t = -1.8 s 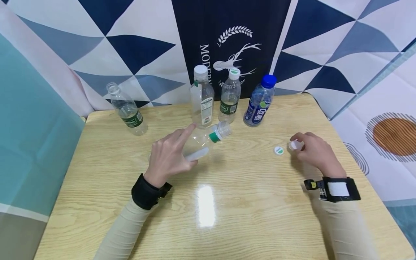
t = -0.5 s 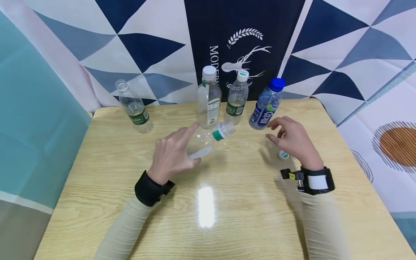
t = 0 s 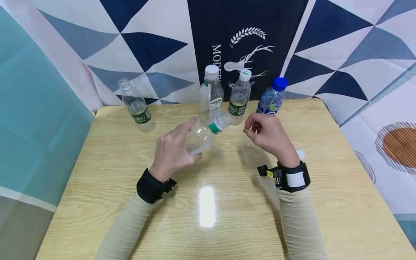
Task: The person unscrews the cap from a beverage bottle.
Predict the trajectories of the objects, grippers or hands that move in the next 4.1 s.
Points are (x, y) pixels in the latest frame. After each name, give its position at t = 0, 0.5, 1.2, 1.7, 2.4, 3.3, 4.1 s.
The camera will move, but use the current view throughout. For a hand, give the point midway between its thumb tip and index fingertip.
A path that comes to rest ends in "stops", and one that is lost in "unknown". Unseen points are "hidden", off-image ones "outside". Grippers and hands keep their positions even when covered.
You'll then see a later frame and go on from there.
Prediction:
clear square bottle with green neck band: (200, 139) (183, 118) (173, 102) stops
clear square bottle with green neck band: (212, 97) (212, 97) (212, 97) (212, 97) (212, 97) (212, 99) (209, 129)
plain white bottle cap: (212, 71) (212, 71) (212, 71) (212, 71) (212, 71) (213, 70) (231, 108)
left hand: (205, 136) (193, 118) (179, 98) (189, 113) (216, 97) (220, 92) (219, 124)

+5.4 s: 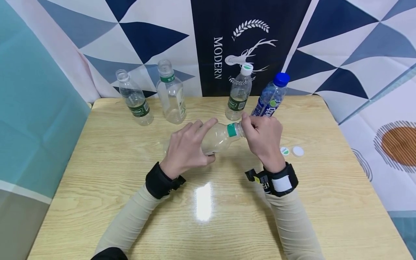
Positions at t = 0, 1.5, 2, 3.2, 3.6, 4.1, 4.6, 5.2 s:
clear square bottle with green neck band: (207, 139) (204, 138) (204, 136) (203, 135) (203, 134) (202, 134) stops
plain white bottle cap: (244, 129) (241, 126) (242, 125) (241, 122) (241, 120) (241, 120) (241, 118) (259, 121)
left hand: (222, 139) (219, 136) (218, 134) (217, 133) (216, 133) stops
right hand: (256, 127) (250, 123) (254, 124) (250, 119) (248, 118) (248, 116) (247, 117) (266, 124)

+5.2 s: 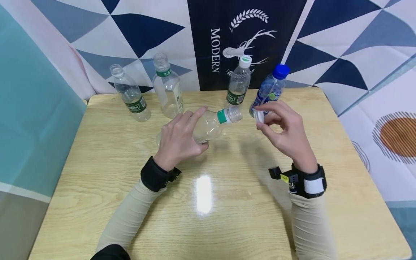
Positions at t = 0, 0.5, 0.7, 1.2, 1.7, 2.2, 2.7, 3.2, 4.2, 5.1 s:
clear square bottle with green neck band: (200, 127) (201, 127) (201, 127) (200, 125) (196, 121) (193, 114) (205, 91) (208, 87) stops
plain white bottle cap: (259, 116) (293, 151) (292, 155) stops
left hand: (213, 127) (213, 126) (213, 126) (213, 123) (207, 117) (203, 111) (214, 87) (217, 82) (222, 111) (252, 75)
right hand: (265, 119) (299, 155) (298, 160) (298, 160) (267, 133) (255, 117) (255, 119) (253, 121) (257, 119) (268, 116)

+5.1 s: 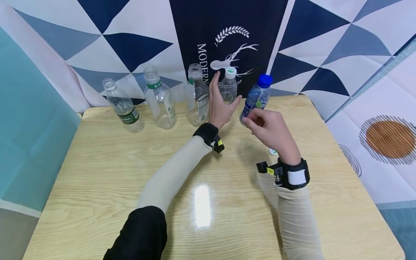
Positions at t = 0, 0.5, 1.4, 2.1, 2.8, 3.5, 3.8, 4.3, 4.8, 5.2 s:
small clear bottle with dark green label: (226, 96) (226, 96) (223, 116) (200, 141) (191, 142) stops
white bottle cap with green logo: (231, 72) (231, 73) (238, 93) (231, 124) (227, 130) stops
left hand: (237, 84) (237, 87) (235, 111) (216, 136) (208, 135) (208, 136) (205, 134) (207, 135) (208, 136) (210, 137)
right hand: (251, 122) (251, 123) (250, 118) (237, 127) stops

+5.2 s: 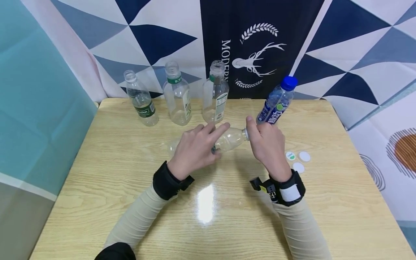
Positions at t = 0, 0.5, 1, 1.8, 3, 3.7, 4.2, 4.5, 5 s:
white bottle cap with green logo: (248, 134) (249, 133) (249, 133) (249, 132) (247, 122) (246, 122) (248, 124) (262, 120) (319, 154)
right hand: (261, 131) (261, 135) (261, 131) (261, 131) (254, 120) (254, 120) (254, 123) (272, 122) (325, 154)

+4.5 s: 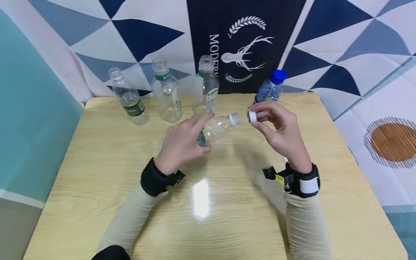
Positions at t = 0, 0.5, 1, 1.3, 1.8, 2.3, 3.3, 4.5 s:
small clear bottle with dark green label: (202, 134) (204, 135) (203, 136) (203, 135) (199, 131) (200, 124) (237, 91) (239, 94)
white bottle cap with green logo: (252, 116) (308, 146) (299, 160) (300, 160) hidden hidden hidden hidden
left hand: (219, 130) (219, 131) (219, 131) (218, 130) (213, 125) (214, 118) (247, 85) (247, 92)
right hand: (262, 118) (313, 146) (307, 163) (308, 157) (260, 127) (253, 123) (272, 117) (265, 120)

